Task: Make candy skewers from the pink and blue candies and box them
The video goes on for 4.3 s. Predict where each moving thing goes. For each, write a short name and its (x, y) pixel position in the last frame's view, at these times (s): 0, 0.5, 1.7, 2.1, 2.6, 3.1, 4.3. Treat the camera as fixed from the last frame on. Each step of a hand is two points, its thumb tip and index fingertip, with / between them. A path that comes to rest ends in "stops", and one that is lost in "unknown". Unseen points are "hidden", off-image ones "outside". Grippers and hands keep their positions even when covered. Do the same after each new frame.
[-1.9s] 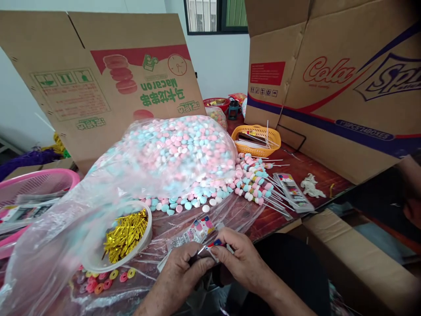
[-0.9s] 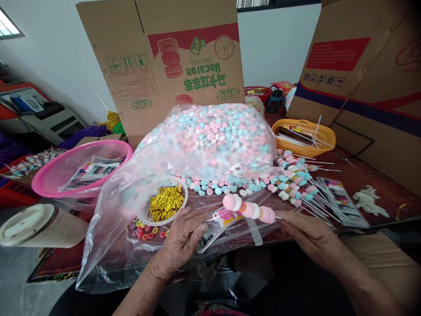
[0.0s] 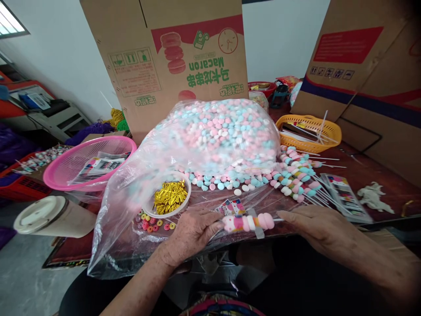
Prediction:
pink and white candy skewer: (249, 223) (236, 232) (227, 235) (223, 233) (217, 230) hidden (180, 280)
clear printed candy wrapper: (222, 228) (233, 235) (227, 234) (222, 232) (215, 230) (229, 283) (180, 278)
left hand: (223, 226)/(225, 219) (249, 255)/(244, 222) (234, 250)/(224, 232) (247, 267)/(245, 229) (208, 229)/(200, 227) (240, 261)/(231, 241) (187, 260)/(193, 261)
right hand: (298, 220)/(277, 218) (265, 230)/(261, 236) (260, 231)/(252, 233) (245, 246)/(245, 252) (263, 236)/(265, 247) (233, 241)/(242, 253) (193, 251)/(193, 260)

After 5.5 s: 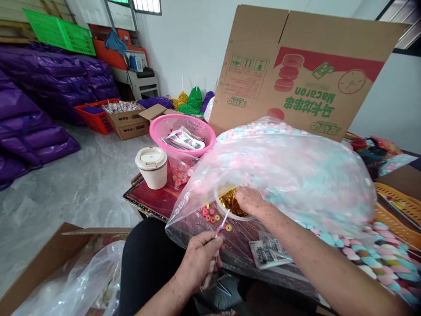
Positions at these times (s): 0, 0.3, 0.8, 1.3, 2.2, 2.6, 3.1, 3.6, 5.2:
pink and white candy skewer: (212, 262) (214, 260) (243, 278) (250, 281) (300, 253) (311, 239) (389, 301) hidden hidden
clear printed candy wrapper: (212, 262) (214, 260) (243, 278) (250, 281) (300, 253) (311, 239) (389, 301) hidden hidden
gold twist tie: hidden hidden (248, 236) (255, 248) (298, 287) hidden hidden hidden hidden
clear printed candy wrapper: hidden hidden hidden hidden hidden hidden hidden (280, 248) (324, 254)
left hand: (221, 234)/(222, 247) (224, 234)/(225, 244) (248, 251)/(249, 257) (266, 250)/(258, 266) (270, 204)/(289, 220) (320, 261)/(308, 260) outside (294, 232)/(289, 235) (319, 249)/(329, 249)
right hand: (233, 197)/(235, 195) (249, 197)/(248, 200) (255, 248)/(238, 229) (264, 252)/(257, 232) (320, 282)/(314, 296) (310, 262)/(310, 281) outside/(386, 308) outside/(406, 311) outside

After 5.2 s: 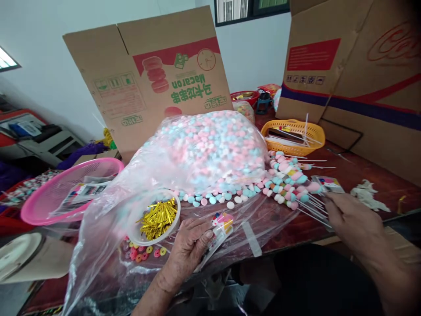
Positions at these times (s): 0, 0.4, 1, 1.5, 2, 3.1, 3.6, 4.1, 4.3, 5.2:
pink and blue candy skewer: hidden (253, 227) (240, 253) (233, 254) (235, 260) (236, 267) (228, 263) (221, 263) (213, 274) outside
clear printed candy wrapper: (214, 237) (210, 244) (220, 255) (220, 257) (222, 262) (229, 268) (226, 263) (224, 261) outside outside
left hand: (210, 235)/(218, 227) (206, 241)/(214, 237) (242, 278)/(228, 255) (224, 290)/(222, 249) (224, 290)/(219, 274) (250, 299)/(235, 274) (234, 302)/(231, 260) (240, 292)/(233, 276) (235, 283)/(232, 278) (190, 287)/(193, 299)
right hand: (315, 205)/(304, 199) (296, 234)/(279, 228) (278, 252)/(267, 257) (266, 252)/(256, 257) (275, 257)/(257, 255) (272, 263)/(265, 273) (259, 263)/(256, 271) (250, 261)/(245, 266) (236, 273)/(239, 284) (191, 277)/(201, 293)

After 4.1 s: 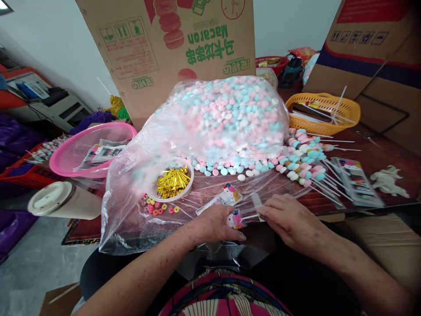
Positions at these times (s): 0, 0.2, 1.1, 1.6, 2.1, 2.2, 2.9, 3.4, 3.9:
pink and blue candy skewer: (230, 220) (223, 227) (183, 264) (176, 272) (151, 257) (146, 254) (140, 264) (138, 262) (156, 257)
clear printed candy wrapper: (233, 219) (231, 260) (185, 260) (176, 272) (154, 244) (146, 254) (140, 264) (138, 262) (156, 257)
gold twist tie: hidden hidden hidden hidden hidden hidden hidden (153, 207) (156, 225)
left hand: (246, 242)/(240, 231) (241, 237)/(238, 233) (205, 233)/(206, 242) (198, 258)/(191, 268) (161, 241)/(166, 243) (152, 236)/(156, 240) (140, 234)/(145, 236) (136, 230)/(143, 231) (153, 228)/(162, 231)
right hand: (259, 220)/(253, 224) (245, 228)/(246, 237) (205, 227)/(213, 239) (203, 242)/(202, 242) (170, 199)/(180, 207) (168, 189)/(175, 191) (170, 192)/(172, 186) (153, 206)/(156, 211) (158, 226)/(167, 234)

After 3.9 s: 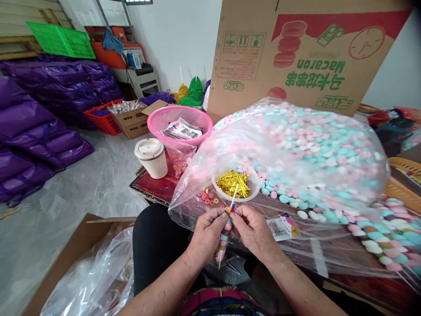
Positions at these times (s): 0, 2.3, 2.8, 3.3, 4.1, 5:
pink and blue candy skewer: (224, 241) hidden (323, 226) hidden hidden hidden
clear printed candy wrapper: (224, 241) hidden (323, 226) hidden hidden hidden
clear printed candy wrapper: hidden hidden hidden (279, 224) (323, 227) (326, 231)
left hand: (231, 213)/(230, 220) (341, 186)/(337, 186) (358, 291)/(340, 289) (283, 219)/(277, 213) (319, 238)/(316, 243) (316, 233)/(325, 236)

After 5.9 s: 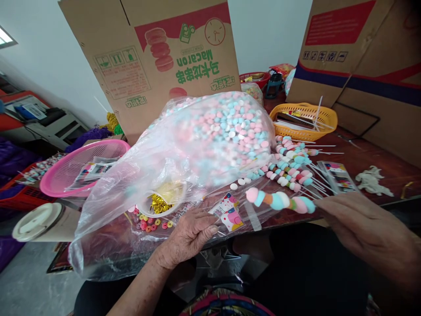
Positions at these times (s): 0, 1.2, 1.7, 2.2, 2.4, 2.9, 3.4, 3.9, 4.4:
blue, pink and white candy skewer: (280, 201) (265, 222) (262, 230) (256, 238) (244, 234) (234, 229) (228, 233) (228, 233) (231, 239)
clear printed candy wrapper: (226, 222) (227, 224) (227, 231) (234, 238) (235, 237) (218, 231) (220, 236) (215, 239) (223, 244)
left hand: (216, 228)/(223, 228) (218, 228)/(223, 224) (221, 231)/(224, 225) (246, 254)/(236, 240) (250, 257)/(249, 229) (224, 242)/(217, 233) (232, 247)/(223, 233) (217, 263)/(216, 251) (233, 274)/(225, 259)
right hand: (321, 214)/(307, 210) (309, 231)/(297, 231) (306, 231)/(295, 232) (291, 236)/(287, 244) (271, 231)/(266, 238) (258, 229)/(254, 235) (250, 235)/(248, 242) (258, 224)/(251, 229) (259, 233)/(255, 240)

